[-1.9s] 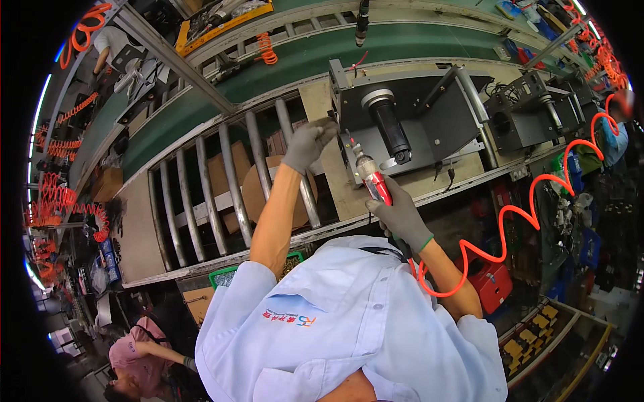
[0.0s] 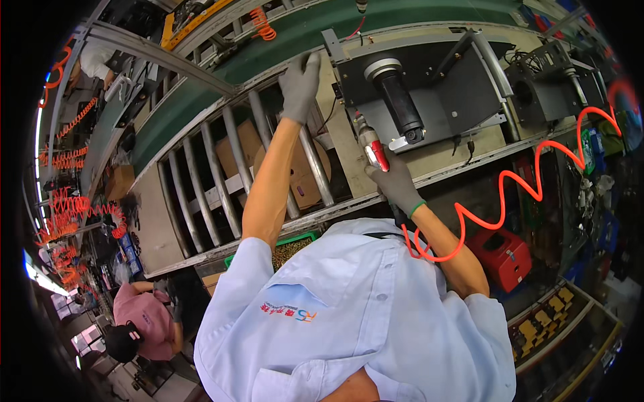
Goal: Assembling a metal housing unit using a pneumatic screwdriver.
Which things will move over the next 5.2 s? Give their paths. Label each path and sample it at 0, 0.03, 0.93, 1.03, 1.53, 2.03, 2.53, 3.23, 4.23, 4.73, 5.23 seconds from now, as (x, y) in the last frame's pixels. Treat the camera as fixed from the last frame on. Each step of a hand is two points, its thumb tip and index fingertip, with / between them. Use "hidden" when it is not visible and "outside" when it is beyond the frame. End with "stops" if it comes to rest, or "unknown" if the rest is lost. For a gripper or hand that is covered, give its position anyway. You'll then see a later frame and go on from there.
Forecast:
red and silver pneumatic screwdriver: (373, 151) (373, 151) (367, 155) (368, 155) (368, 154) (374, 162) (370, 177) (375, 144) (368, 142) stops
left hand: (313, 59)/(311, 61) (315, 51)/(307, 49) (333, 39)/(333, 37) (333, 39)/(332, 37) (330, 40)/(331, 37) (306, 86)/(313, 85) (322, 104)/(337, 108) (350, 84)/(362, 89) (347, 81)/(359, 87) (346, 82)/(361, 87) (343, 75)/(357, 79)
right hand: (369, 170)/(372, 158) (369, 168)/(372, 157) (362, 170)/(366, 152) (362, 171)/(366, 154) (362, 170)/(365, 154) (370, 182)/(372, 159) (368, 200)/(370, 172) (367, 165)/(372, 148) (371, 151)/(363, 164) (371, 145)/(368, 162) (367, 158)/(370, 159)

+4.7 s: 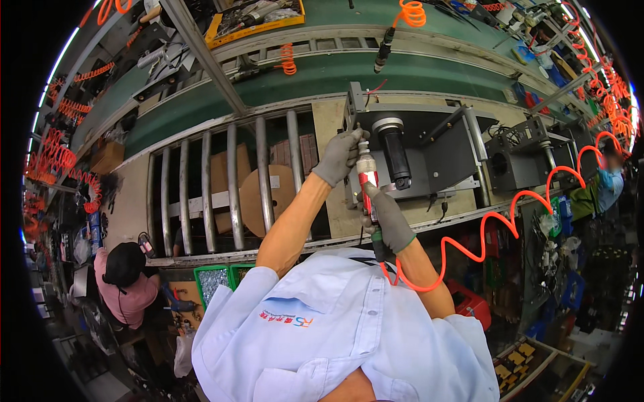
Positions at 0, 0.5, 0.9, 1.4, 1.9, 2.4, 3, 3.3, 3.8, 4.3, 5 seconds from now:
red and silver pneumatic screwdriver: (367, 180) (369, 182) (370, 184) (361, 220) (359, 208) (363, 195) (358, 194) (351, 195) (352, 192) (361, 219) (368, 216)
left hand: (358, 131)/(368, 137) (357, 124)/(367, 130) (357, 125)/(366, 131) (340, 162)/(349, 166) (339, 154)/(349, 160) (362, 83)/(348, 80) (354, 92)/(352, 95) (352, 94)/(350, 97) (354, 93)/(350, 96) (326, 157)/(329, 153) (336, 157)/(342, 159)
right hand: (369, 186)/(362, 201) (363, 196)/(364, 199) (371, 194)/(367, 200) (373, 224)/(365, 228) (359, 233)/(371, 211) (357, 213)/(363, 205) (351, 211)/(357, 206) (342, 205)/(349, 204) (343, 203)/(349, 202) (355, 237)/(360, 228) (363, 241)/(366, 226)

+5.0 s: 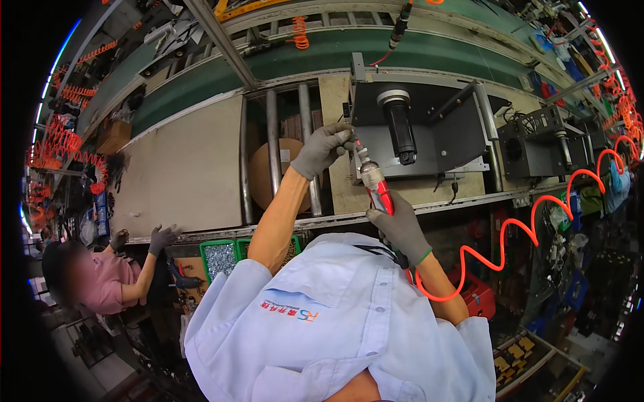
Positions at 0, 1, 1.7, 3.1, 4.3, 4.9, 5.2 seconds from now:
red and silver pneumatic screwdriver: (378, 189) (387, 177) (384, 163) (416, 96) (388, 164) (383, 157) (377, 157)
left hand: (346, 128)/(354, 131) (383, 53)/(383, 42) (400, 86)/(389, 78) (371, 57)/(369, 71) (363, 47)/(369, 56) (358, 49)/(365, 60) (357, 49)/(365, 60)
right hand: (372, 215)/(375, 199) (382, 199)/(383, 192) (376, 181)/(378, 180) (411, 119)/(410, 98) (383, 188)/(384, 177) (378, 177)/(378, 172) (370, 175)/(370, 171)

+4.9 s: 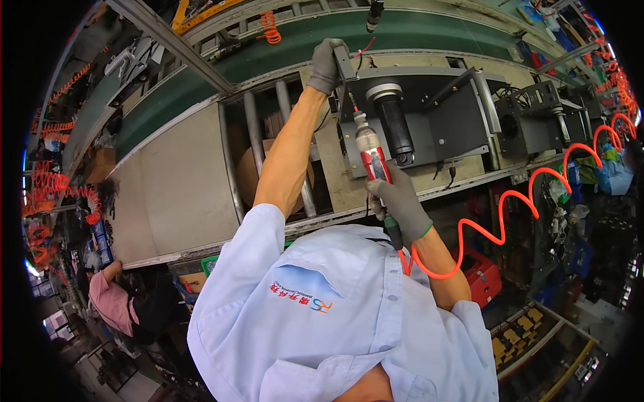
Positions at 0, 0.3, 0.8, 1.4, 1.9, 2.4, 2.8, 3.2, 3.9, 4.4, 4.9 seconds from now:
red and silver pneumatic screwdriver: (373, 162) (367, 162) (367, 164) (442, 229) (490, 220) (522, 195) (510, 196) hidden hidden hidden hidden
black power cable: (452, 175) (452, 175) (452, 175) (452, 175) (452, 175) (445, 190) (444, 190) (452, 186) (455, 173) stops
left hand: (334, 40)/(343, 51) (333, 40)/(343, 51) (335, 40)/(345, 53) (299, 97)/(307, 95) (367, 195)/(367, 193) (422, 188)/(424, 185) (422, 193)/(422, 192) (428, 181)/(431, 181) (440, 165)/(443, 166) (436, 164)/(437, 163) (445, 157)/(443, 155)
right hand: (371, 185)/(370, 177) (362, 184)/(362, 177) (363, 191)/(365, 177) (446, 248)/(447, 236) (486, 220)/(488, 228) (481, 191)/(483, 195) (484, 212)/(486, 213) (489, 222)/(491, 222) (460, 169)/(447, 177) (480, 111)/(468, 109) (457, 98)/(452, 103)

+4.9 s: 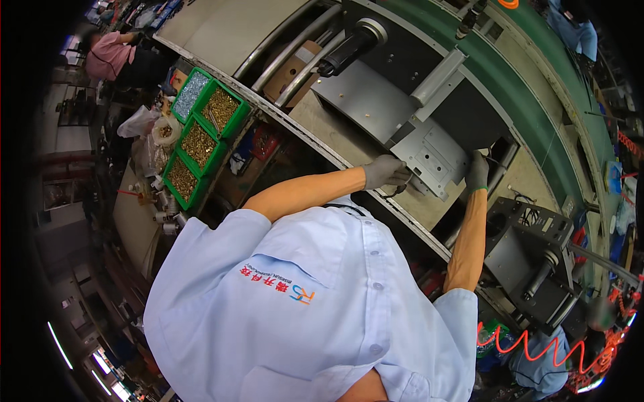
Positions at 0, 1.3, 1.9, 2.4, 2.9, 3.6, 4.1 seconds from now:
red and silver pneumatic screwdriver: hidden hidden hidden hidden (505, 327) (410, 128) (386, 99)
left hand: (405, 165)/(409, 167) (360, 137)/(363, 121) (341, 119)/(336, 96) (332, 120)/(333, 98) (225, 116)/(222, 114) (201, 102)/(200, 100) (194, 107)/(192, 108)
right hand: (474, 149)/(467, 150) (456, 222)/(456, 219) (446, 285)/(445, 283) (445, 283)/(445, 284) (460, 318)/(465, 317) (456, 105)/(449, 88) (381, 77)/(391, 76)

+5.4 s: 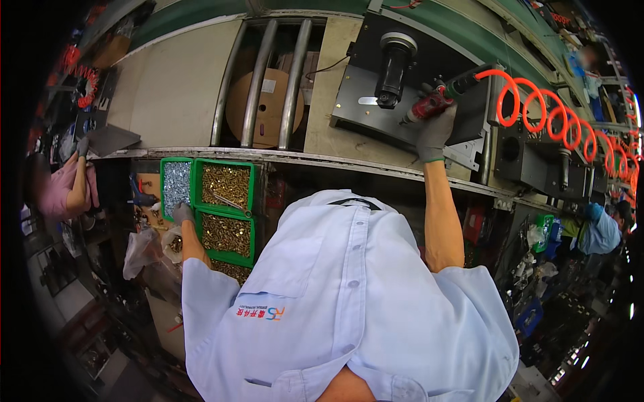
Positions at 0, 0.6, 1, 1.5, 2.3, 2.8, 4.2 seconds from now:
left hand: (183, 202)/(182, 203) (188, 199)/(184, 200) (224, 156)/(228, 157) (387, 149)/(387, 145) (390, 143)/(387, 141) (389, 144)/(389, 143) (363, 132)/(361, 126)
right hand: (456, 100)/(441, 87) (414, 100)/(422, 93) (416, 108)/(417, 98) (407, 103)/(409, 97) (400, 110)/(403, 101) (405, 108)/(407, 103) (396, 102)/(407, 92)

